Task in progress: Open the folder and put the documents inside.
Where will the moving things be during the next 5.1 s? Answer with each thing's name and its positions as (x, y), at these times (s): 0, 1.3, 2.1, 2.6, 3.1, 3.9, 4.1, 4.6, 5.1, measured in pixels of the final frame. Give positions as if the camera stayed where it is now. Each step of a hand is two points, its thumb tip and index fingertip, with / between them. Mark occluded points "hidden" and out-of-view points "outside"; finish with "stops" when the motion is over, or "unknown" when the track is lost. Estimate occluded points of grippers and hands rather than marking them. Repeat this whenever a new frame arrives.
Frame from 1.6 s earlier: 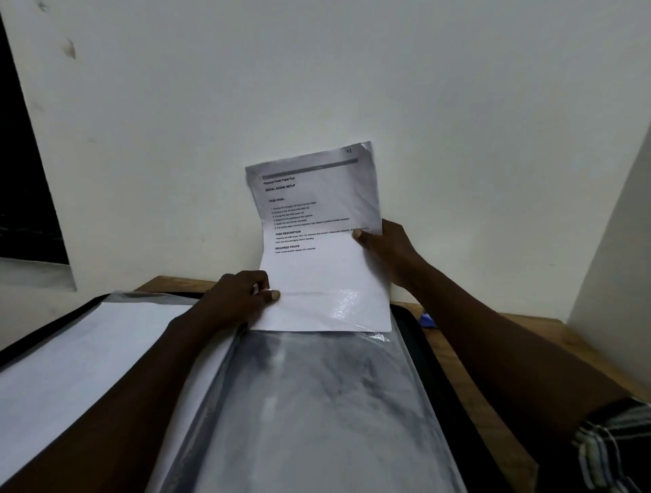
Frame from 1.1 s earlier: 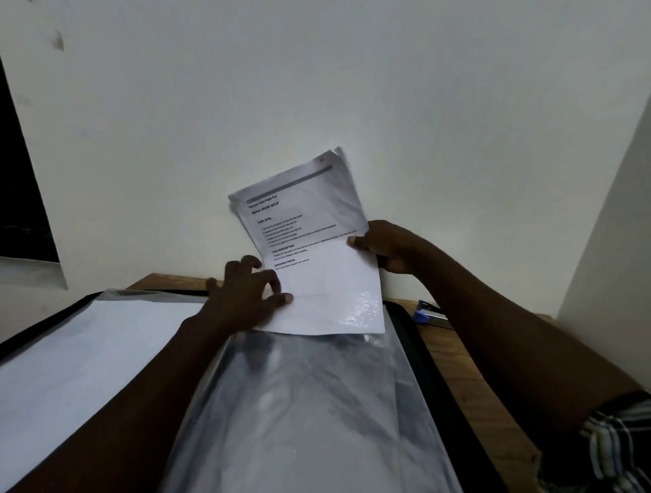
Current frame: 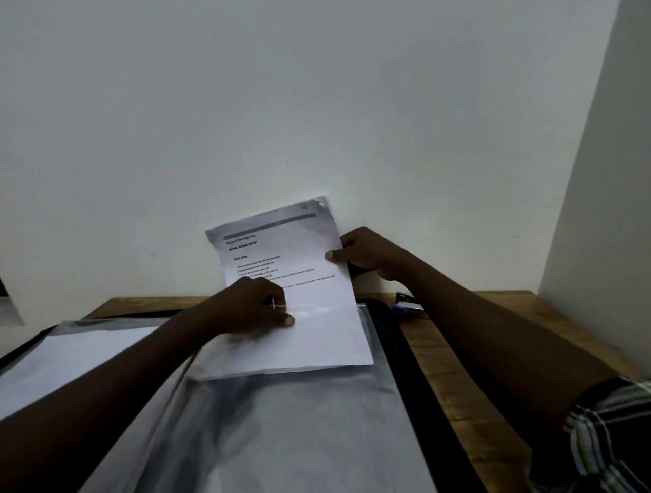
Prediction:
printed white paper documents: (287, 290) (291, 373) (288, 418) (290, 420) (241, 456) outside outside outside hidden
black zippered folder: (193, 417) (193, 417) (193, 417) (193, 417) (193, 417) (202, 442) (204, 448) (185, 452) outside
left hand: (296, 320)/(277, 317) (270, 315)/(257, 307) (265, 305)/(251, 286) (140, 366)/(125, 346) (76, 405)/(72, 379) outside outside outside outside
right hand: (326, 257)/(336, 261) (329, 273)/(316, 264) (323, 289)/(328, 276) (338, 357)/(368, 344) (287, 435)/(293, 425) outside outside/(56, 407) outside/(70, 386) outside/(48, 278)

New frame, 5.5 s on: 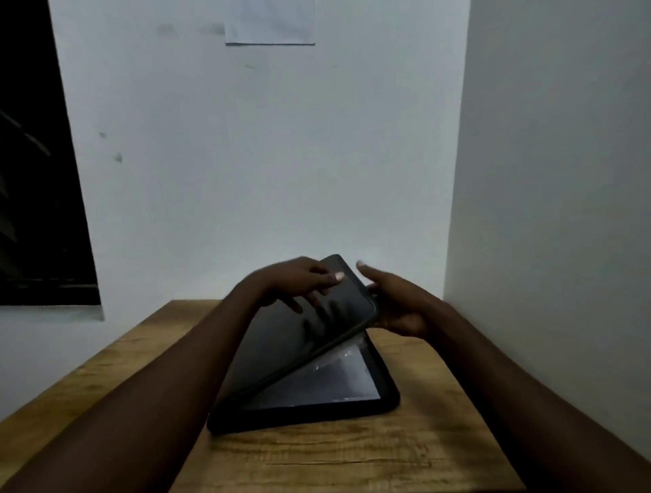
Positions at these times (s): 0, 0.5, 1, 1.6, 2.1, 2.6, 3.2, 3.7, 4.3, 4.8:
black zippered folder: (303, 351) (304, 354) (289, 358) (298, 352) (300, 351) (299, 354) (300, 354) (302, 361) (301, 362) (288, 389)
left hand: (345, 275)/(337, 284) (343, 341)/(341, 336) (335, 345)/(333, 341) (302, 345)/(303, 339) (304, 343)/(306, 339) (307, 342)/(309, 336) (308, 346)/(306, 339) (303, 345)/(307, 335) (303, 323)/(297, 313) (298, 331)/(299, 323)
right hand: (355, 263)/(339, 291) (359, 333)/(362, 343) (343, 324)/(345, 312) (223, 429)/(236, 425) (272, 403)/(278, 412) (349, 383)/(351, 392) (388, 365)/(386, 373) (373, 343)/(368, 346) (350, 324)/(348, 326) (362, 351)/(358, 356)

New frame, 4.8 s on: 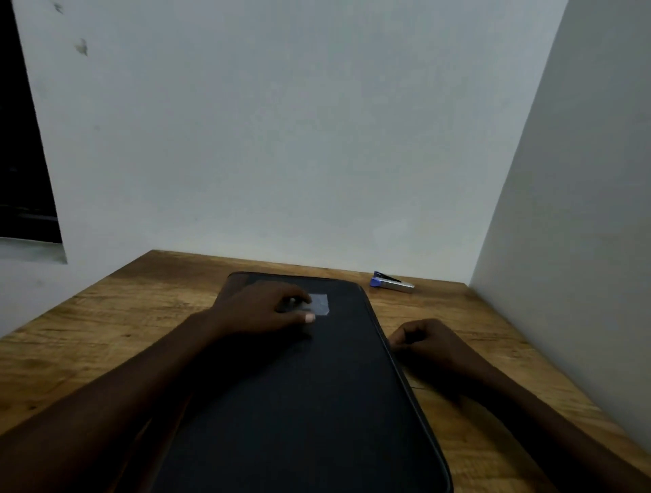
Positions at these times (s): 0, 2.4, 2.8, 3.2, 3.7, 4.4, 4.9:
black zippered folder: (295, 381) (282, 386) (293, 384) (289, 369) (229, 355) (173, 319) (165, 318)
left hand: (321, 318)/(313, 301) (313, 316)/(299, 314) (316, 317)/(303, 308) (301, 350)/(283, 313) (228, 348)/(215, 327) (160, 305)/(151, 296) (154, 300)/(148, 288)
right hand: (391, 346)/(387, 351) (233, 273)/(228, 272) (315, 284)/(316, 258) (346, 342)/(368, 306) (254, 364)/(300, 315) (183, 311)/(219, 294) (178, 303)/(214, 285)

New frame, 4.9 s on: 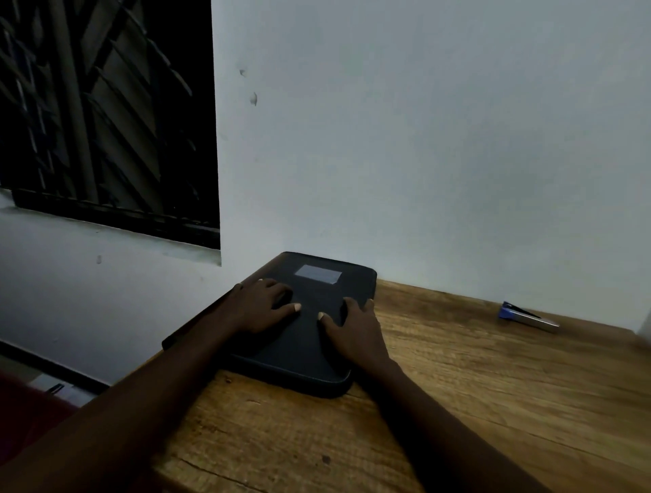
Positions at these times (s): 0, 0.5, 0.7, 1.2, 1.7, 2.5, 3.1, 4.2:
black zippered folder: (290, 320) (273, 316) stops
small blue and silver stapler: (528, 317) (528, 317) (528, 317) (528, 317) (486, 309) (446, 308) (387, 295) (384, 297)
left hand: (299, 305)/(290, 293) (408, 292)/(397, 289) (455, 303)/(443, 288) (480, 315)/(470, 299) (481, 317)/(473, 302) (388, 280)/(381, 283) (368, 261)/(371, 276) (382, 274)/(373, 291)
right hand: (317, 311)/(342, 298) (471, 316)/(496, 300) (529, 327)/(570, 313) (516, 317)/(550, 308) (490, 319)/(489, 311) (437, 308)/(454, 300) (389, 305)/(394, 279) (394, 279)/(410, 270)

